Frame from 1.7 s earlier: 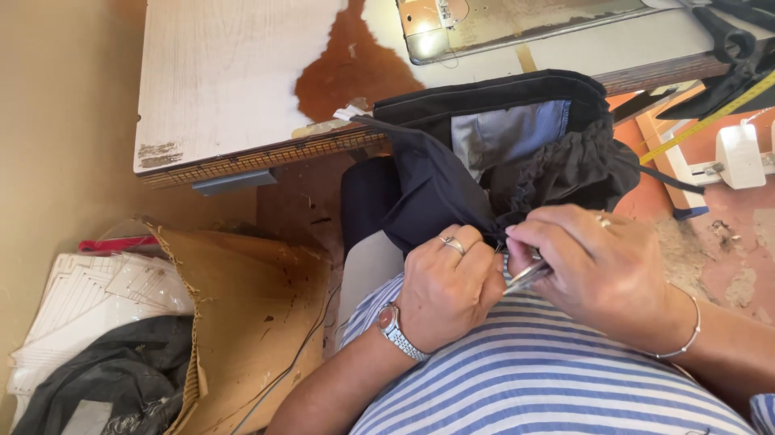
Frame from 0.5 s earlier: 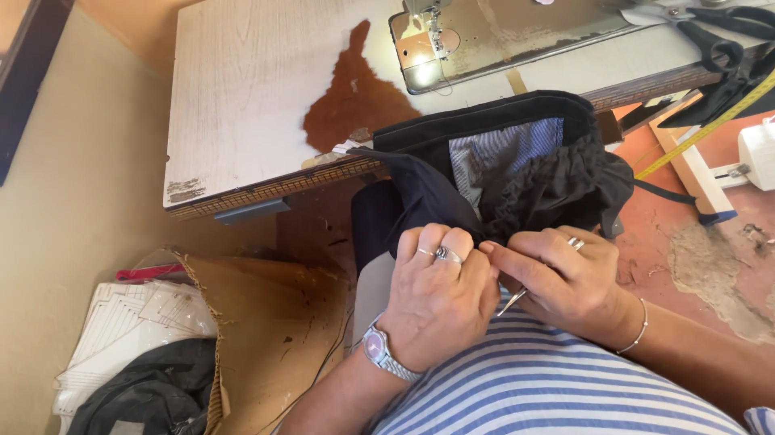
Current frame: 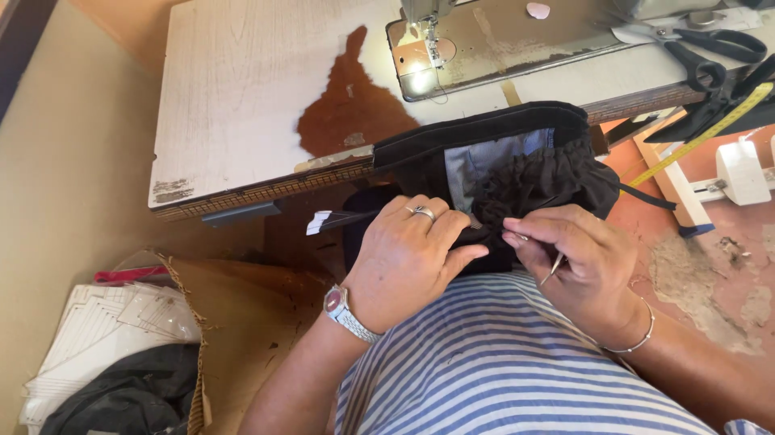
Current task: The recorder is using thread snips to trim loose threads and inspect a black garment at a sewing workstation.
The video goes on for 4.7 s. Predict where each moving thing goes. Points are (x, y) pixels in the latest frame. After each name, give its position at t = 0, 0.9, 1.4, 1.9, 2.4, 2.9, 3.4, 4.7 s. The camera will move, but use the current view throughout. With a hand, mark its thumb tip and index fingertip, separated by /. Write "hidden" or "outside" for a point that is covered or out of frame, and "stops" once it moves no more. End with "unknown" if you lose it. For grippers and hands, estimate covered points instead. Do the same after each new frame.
black garment with blue lining: (496, 187) (474, 194) (471, 190) (475, 195) (472, 192) (468, 192) (465, 189) (463, 198)
metal thread snips: (553, 266) (535, 230) (544, 281) (561, 233) (520, 303) (543, 215) (512, 315) (524, 317)
left hand: (492, 250)/(459, 231) (482, 240)/(464, 270) (484, 230)/(476, 212) (482, 249)/(499, 235) (499, 258)/(498, 240) (504, 250)/(491, 232) (474, 248)/(484, 236) (467, 306)/(471, 302)
right hand: (507, 229)/(512, 224) (528, 224)/(525, 229) (513, 236)/(510, 229) (524, 218)/(522, 226) (502, 253)/(491, 246) (512, 207)/(514, 213) (497, 268)/(477, 266) (490, 277)/(480, 262)

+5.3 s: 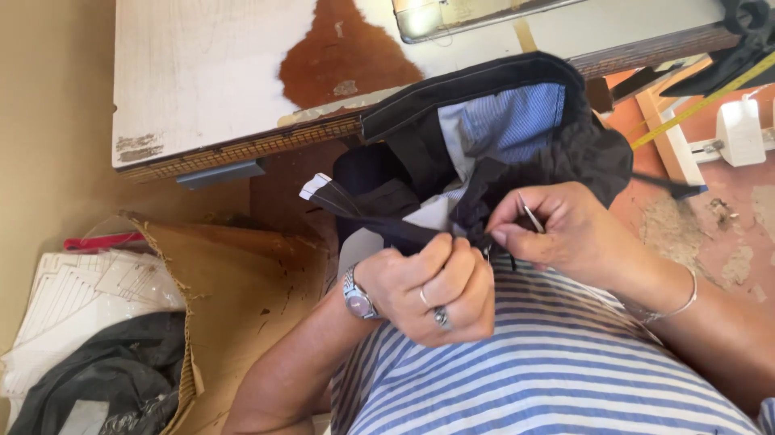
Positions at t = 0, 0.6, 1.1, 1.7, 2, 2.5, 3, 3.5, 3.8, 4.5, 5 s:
black garment with blue lining: (487, 163) (495, 166) (491, 167) (479, 172) (473, 177) (470, 179) (480, 178) (488, 165) (498, 162) (495, 168) (488, 169)
metal thread snips: (533, 220) (529, 271) (545, 271) (512, 247) (505, 254) (506, 250) (588, 274) (552, 263) (554, 271) (558, 257) (550, 282)
left hand: (484, 294)/(487, 284) (460, 238)/(475, 245) (462, 238)/(476, 244) (471, 239)/(482, 245) (471, 239)/(485, 248) (471, 239)/(481, 248) (489, 276)/(490, 276) (506, 275)/(500, 284) (506, 303)/(505, 291) (484, 270)/(484, 271) (470, 241)/(467, 250)
right hand: (495, 232)/(496, 241) (503, 244)/(513, 231) (498, 262)/(513, 238) (561, 210)/(519, 214) (552, 221)/(514, 218) (570, 228)/(523, 219) (525, 263)/(529, 237) (524, 254)/(520, 250) (548, 229)/(542, 249) (524, 277)/(510, 235) (501, 257)/(500, 242)

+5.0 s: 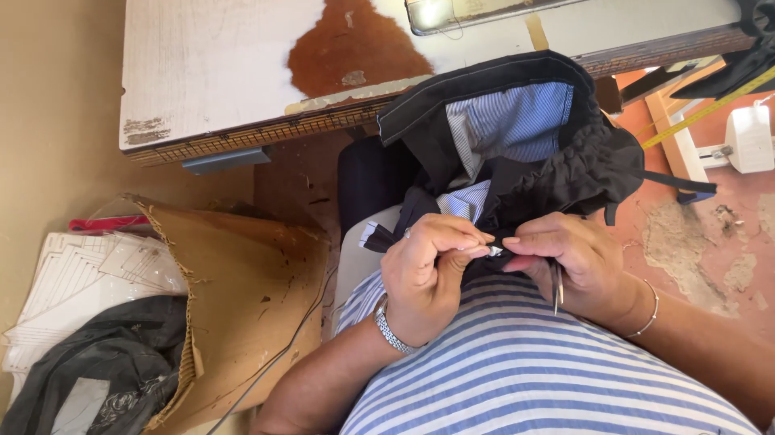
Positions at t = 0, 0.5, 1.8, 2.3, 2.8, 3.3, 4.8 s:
black garment with blue lining: (499, 167) (490, 172) (470, 178) (487, 169) (497, 176) (492, 165) (498, 163)
metal thread snips: (557, 283) (564, 250) (541, 252) (545, 279) (548, 292) (557, 281) (565, 223)
left hand: (478, 238)/(475, 248) (489, 245)/(487, 242) (494, 246)/(491, 247) (476, 257)/(470, 268) (444, 252)/(456, 250) (475, 267)/(469, 256) (482, 236)/(479, 233)
right hand: (508, 256)/(507, 241) (547, 285)/(548, 227) (530, 272)/(545, 224) (515, 247)/(518, 247) (528, 246)/(523, 251) (515, 260)/(499, 246) (528, 208)/(528, 215)

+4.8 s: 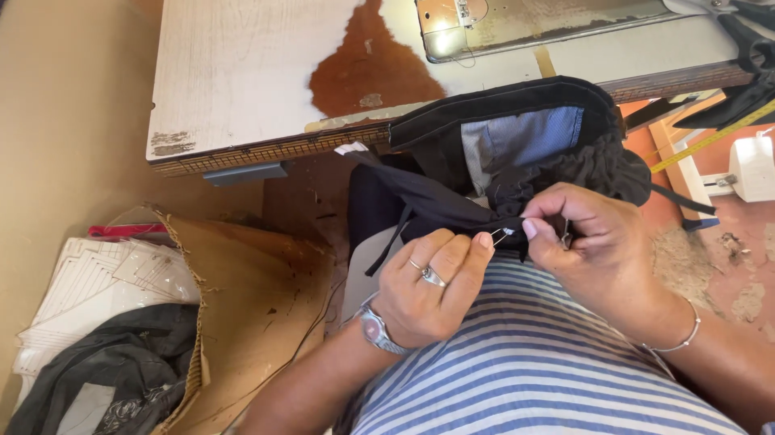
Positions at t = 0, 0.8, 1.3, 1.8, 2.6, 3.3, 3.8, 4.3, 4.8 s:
metal thread snips: (566, 236) (541, 283) (540, 241) (566, 248) (558, 257) (574, 247) (580, 242) (576, 240) (569, 241)
left hand: (486, 244)/(484, 240) (486, 255)/(482, 264) (492, 255)/(482, 269) (491, 257)/(493, 269) (490, 256)/(488, 271) (502, 257)/(497, 274) (509, 261)/(506, 275) (502, 256)/(495, 262) (493, 256)/(492, 257)
right hand: (530, 220)/(530, 227) (518, 241)/(506, 228) (521, 233)/(504, 225) (522, 238)/(518, 231) (518, 247)/(538, 221) (532, 235)/(552, 215) (536, 240)/(555, 217) (530, 236)/(548, 220) (528, 249)/(531, 238)

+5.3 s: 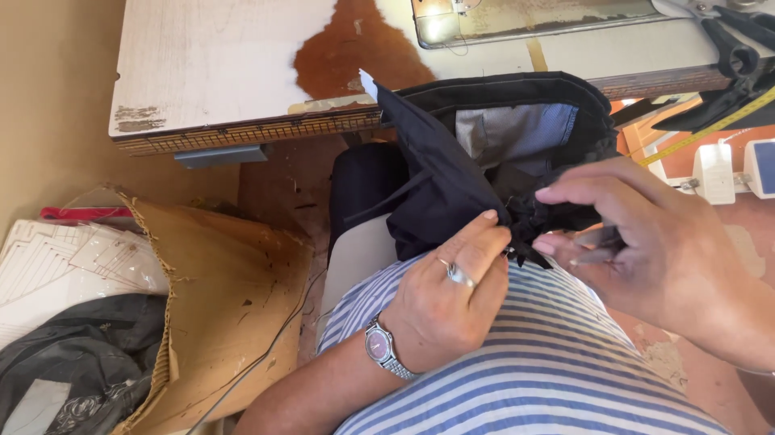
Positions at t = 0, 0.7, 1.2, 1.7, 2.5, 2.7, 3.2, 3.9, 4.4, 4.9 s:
metal thread snips: (593, 248) (561, 243) (591, 281) (576, 256) (546, 220) (535, 225) (525, 217) (531, 210) (519, 209) (516, 211)
left hand: (503, 257)/(500, 261) (505, 267)/(499, 277) (512, 266)/(509, 272) (516, 261)/(502, 280) (493, 222)/(493, 231) (494, 219)/(494, 230) (505, 221)/(499, 226) (491, 218)/(496, 221) stops
right hand: (546, 246)/(549, 198) (519, 247)/(521, 251) (549, 253)/(549, 232) (540, 244)/(535, 238) (552, 225)/(546, 193) (551, 233)/(543, 198) (551, 215)/(536, 195) (530, 216)/(520, 187) (536, 208)/(517, 187) (529, 210)/(529, 195)

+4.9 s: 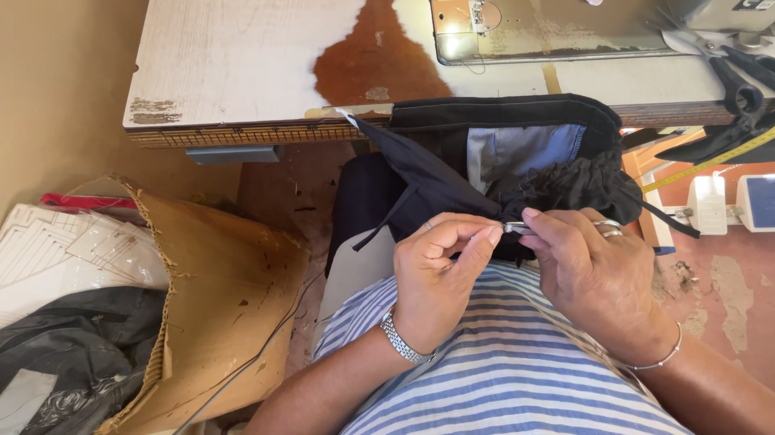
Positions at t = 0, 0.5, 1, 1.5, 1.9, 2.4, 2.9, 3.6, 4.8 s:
metal thread snips: (519, 227) (560, 225) (578, 231) (563, 232) (518, 273) (552, 229) (555, 227) (559, 229) (545, 225)
left hand: (496, 232)/(500, 233) (504, 243)/(503, 244) (509, 262)/(508, 261) (475, 259)/(489, 257) (492, 258)/(481, 275) (484, 256)/(501, 263) (492, 258)/(502, 261) (492, 247)/(506, 273) (487, 229)/(493, 239)
right hand: (532, 227)/(533, 212) (525, 234)/(518, 192) (543, 232)/(544, 242) (524, 228)/(529, 222) (543, 245)/(516, 229) (524, 226)/(519, 232) (525, 238)/(523, 237) (523, 241)/(527, 237) (514, 227)/(508, 226)

